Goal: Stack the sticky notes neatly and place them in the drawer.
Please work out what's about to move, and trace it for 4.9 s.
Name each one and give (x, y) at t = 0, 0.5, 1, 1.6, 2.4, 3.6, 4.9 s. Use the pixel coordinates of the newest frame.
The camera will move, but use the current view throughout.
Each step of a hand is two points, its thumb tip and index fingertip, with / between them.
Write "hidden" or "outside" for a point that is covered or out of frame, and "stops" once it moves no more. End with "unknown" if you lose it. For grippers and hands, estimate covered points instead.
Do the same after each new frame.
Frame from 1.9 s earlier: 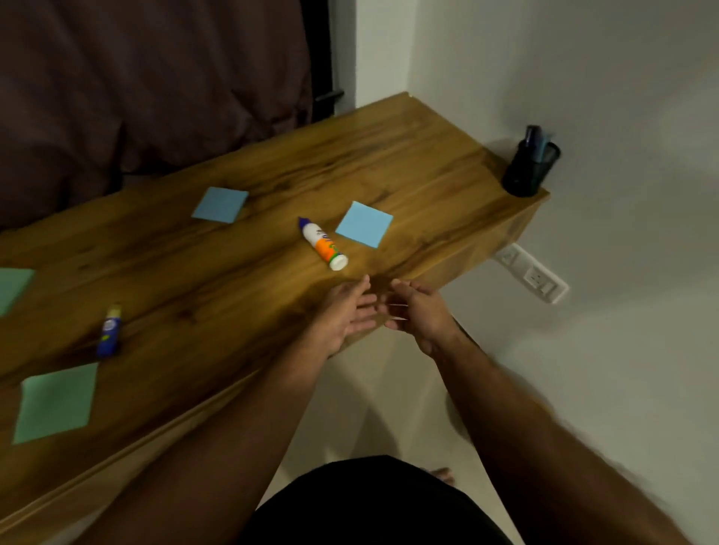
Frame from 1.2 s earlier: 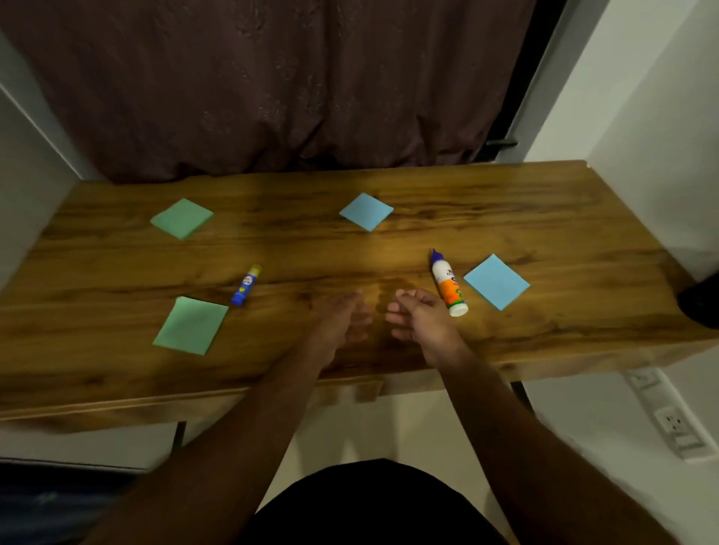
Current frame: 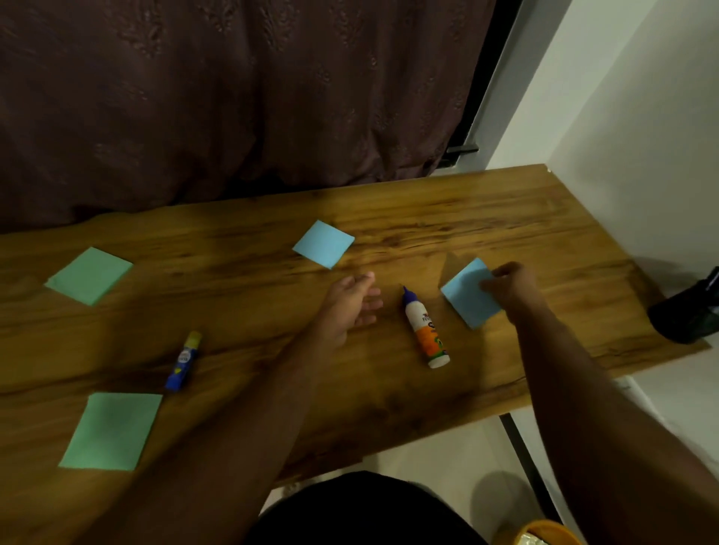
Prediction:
blue sticky note: (471, 293) (341, 240) (317, 244) (313, 253) (90, 396) (55, 313) (129, 269)
green sticky note: (89, 275) (89, 275) (89, 275) (89, 275) (89, 275) (89, 275) (136, 232)
left hand: (371, 272)/(371, 276) (330, 251)/(330, 253) (317, 246)/(307, 256) (302, 262)/(294, 263) (55, 398)/(69, 384) (36, 317)/(32, 309) (106, 266)/(96, 246)
right hand: (482, 288)/(493, 279) (355, 229)/(356, 222) (327, 233)/(331, 224) (322, 241)/(325, 231) (99, 398)/(117, 377) (72, 302)/(86, 298) (138, 265)/(160, 236)

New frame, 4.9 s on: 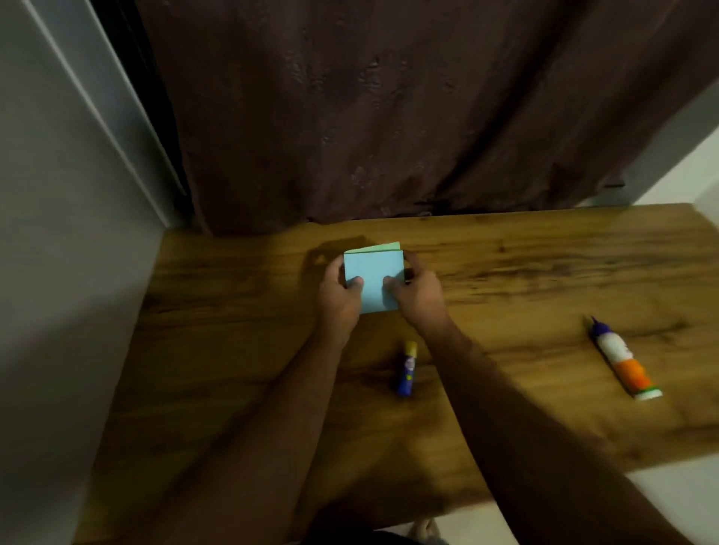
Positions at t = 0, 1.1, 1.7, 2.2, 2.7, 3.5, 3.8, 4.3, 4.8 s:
blue sticky note: (374, 280) (537, 350) (534, 360) stops
wooden drawer: hidden (564, 502) (564, 502) (564, 502) (564, 502) (382, 517) (379, 514) outside outside
left hand: (358, 276)/(340, 256) (520, 349)/(505, 330) (524, 357)/(499, 340) (518, 384)/(498, 370) (460, 502)/(469, 507) (284, 541)/(326, 514) (291, 541)/(326, 500) outside outside
right hand: (387, 277)/(398, 252) (555, 354)/(553, 337) (551, 356)/(549, 358) (565, 368)/(565, 369) (502, 512)/(495, 533) (501, 498)/(446, 492) (505, 496)/(448, 481) outside outside

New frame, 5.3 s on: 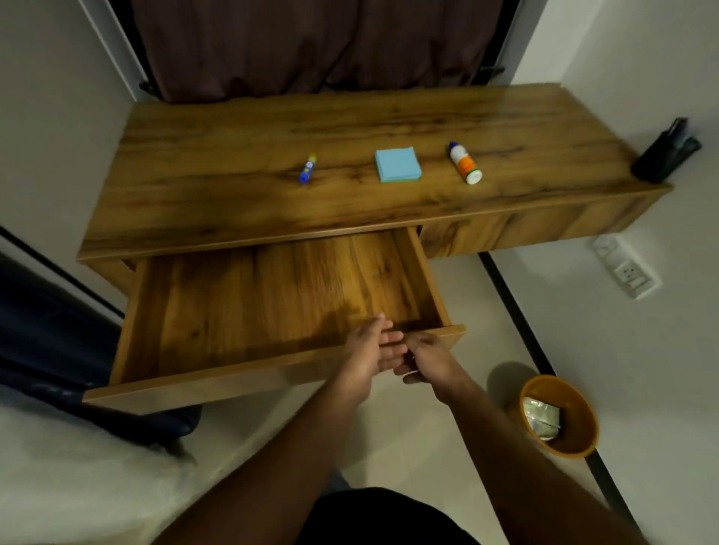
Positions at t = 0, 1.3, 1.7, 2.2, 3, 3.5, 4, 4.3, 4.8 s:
blue sticky note: (398, 164) (398, 164) (398, 173) (397, 206) (387, 312) (392, 318) (395, 321) stops
left hand: (382, 318)/(395, 328) (378, 158)/(364, 160) (389, 165)/(379, 167) (386, 200)/(376, 194) (373, 310)/(363, 302) unknown
right hand: (405, 338)/(395, 351) (423, 152)/(419, 157) (417, 161)/(418, 167) (415, 204)/(418, 201) (388, 284)/(403, 279) (394, 300)/(395, 289) (388, 303)/(385, 294) (407, 209)/(407, 207) (459, 166)/(470, 149)

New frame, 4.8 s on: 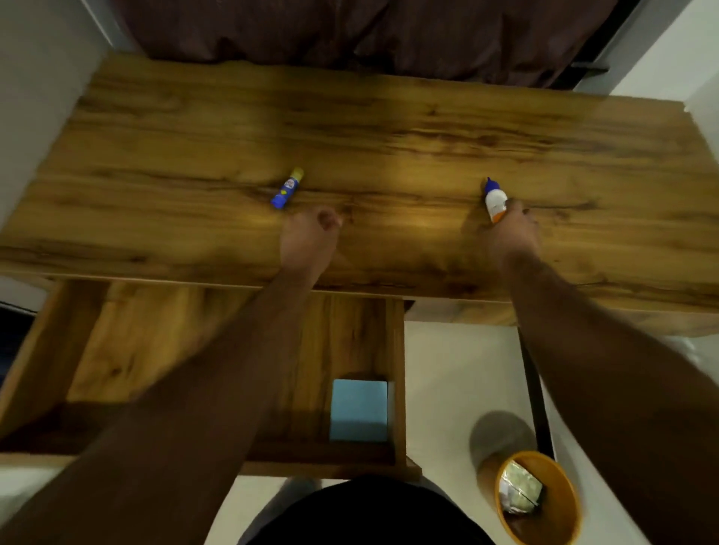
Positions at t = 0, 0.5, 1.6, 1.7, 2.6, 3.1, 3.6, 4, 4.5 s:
white and orange glue bottle: (497, 206) (466, 218) (358, 356) (358, 345) (366, 326) (368, 339) stops
blue and yellow glue stick: (288, 189) (291, 185) (326, 342) (322, 341) (338, 341) (345, 351) stops
left hand: (336, 217)/(335, 214) (289, 194)/(272, 177) (326, 366)/(323, 368) (324, 357)/(320, 365) (340, 359)/(334, 359) (342, 370)/(332, 364) (329, 385)/(330, 383) (371, 481)/(369, 479) outside
right hand: (486, 229)/(511, 206) (466, 239)/(481, 217) (342, 385)/(365, 360) (341, 373)/(364, 350) (363, 346)/(381, 323) (348, 389)/(368, 379) (333, 408)/(344, 403) (382, 507)/(384, 499) outside

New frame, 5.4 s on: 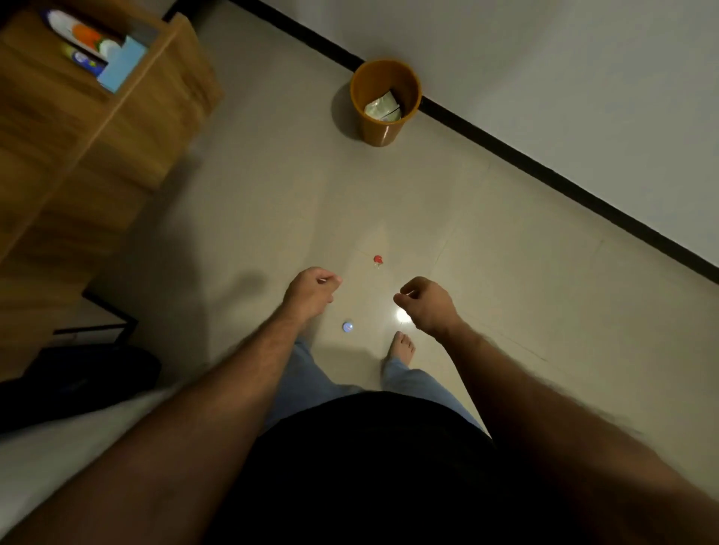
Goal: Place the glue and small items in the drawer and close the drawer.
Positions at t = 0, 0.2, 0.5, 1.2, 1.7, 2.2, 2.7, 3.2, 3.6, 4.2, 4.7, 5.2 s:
small round light-blue item: (347, 327) (347, 327) (347, 327) (347, 327) (347, 327) (357, 308) (358, 298) (356, 290) (352, 278) (340, 236) (33, 77) outside
red keychain: (377, 260) (377, 260) (377, 260) (377, 260) (377, 260) (377, 260) (377, 274) (377, 291) (377, 308) (386, 205) (144, 32) outside
left hand: (339, 279)/(338, 281) (367, 304)/(365, 306) (377, 328)/(369, 324) (359, 337)/(345, 330) (363, 328)/(346, 321) (360, 309)/(357, 308) (360, 295)/(359, 299) (359, 322)/(361, 323) (367, 306)/(370, 306) (335, 214)/(342, 217) outside/(23, 16) outside
right hand: (397, 295)/(401, 294) (420, 297)/(423, 292) (418, 323)/(421, 315) (379, 327)/(379, 322) (373, 320)/(373, 315) (377, 309)/(378, 303) (377, 271)/(371, 261) (388, 322)/(385, 316) (380, 308)/(374, 304) (389, 210)/(387, 199) (145, 45)/(120, 17) outside

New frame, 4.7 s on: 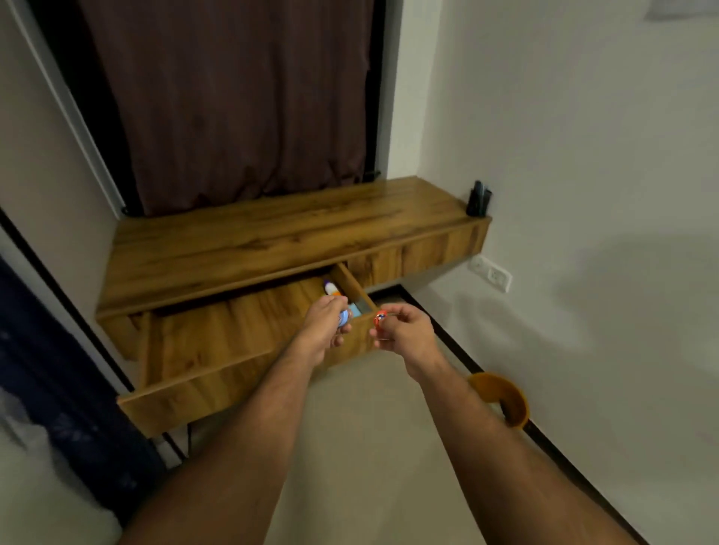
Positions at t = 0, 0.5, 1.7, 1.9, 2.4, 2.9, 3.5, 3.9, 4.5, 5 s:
small round light-blue item: (343, 318) (280, 219) (301, 278) (297, 299) (296, 330) (301, 338) stops
red keychain: (381, 318) (328, 219) (324, 257) (321, 280) (320, 316) (323, 329) (320, 335) (319, 332) (319, 325) (319, 325)
left hand: (345, 301)/(352, 302) (290, 211)/(290, 207) (304, 277)/(302, 277) (300, 299)/(298, 299) (299, 331)/(296, 329) (304, 335)/(300, 336) (296, 331)/(291, 333) (294, 325)/(291, 325) (287, 307)/(290, 313) (224, 346)/(238, 372)
right hand: (381, 323)/(379, 313) (327, 218)/(329, 210) (323, 262)/(325, 258) (319, 285)/(322, 282) (318, 317)/(323, 315) (320, 326)/(326, 323) (317, 332)/(324, 328) (318, 327)/(325, 324) (318, 302)/(317, 307) (341, 305)/(341, 333)

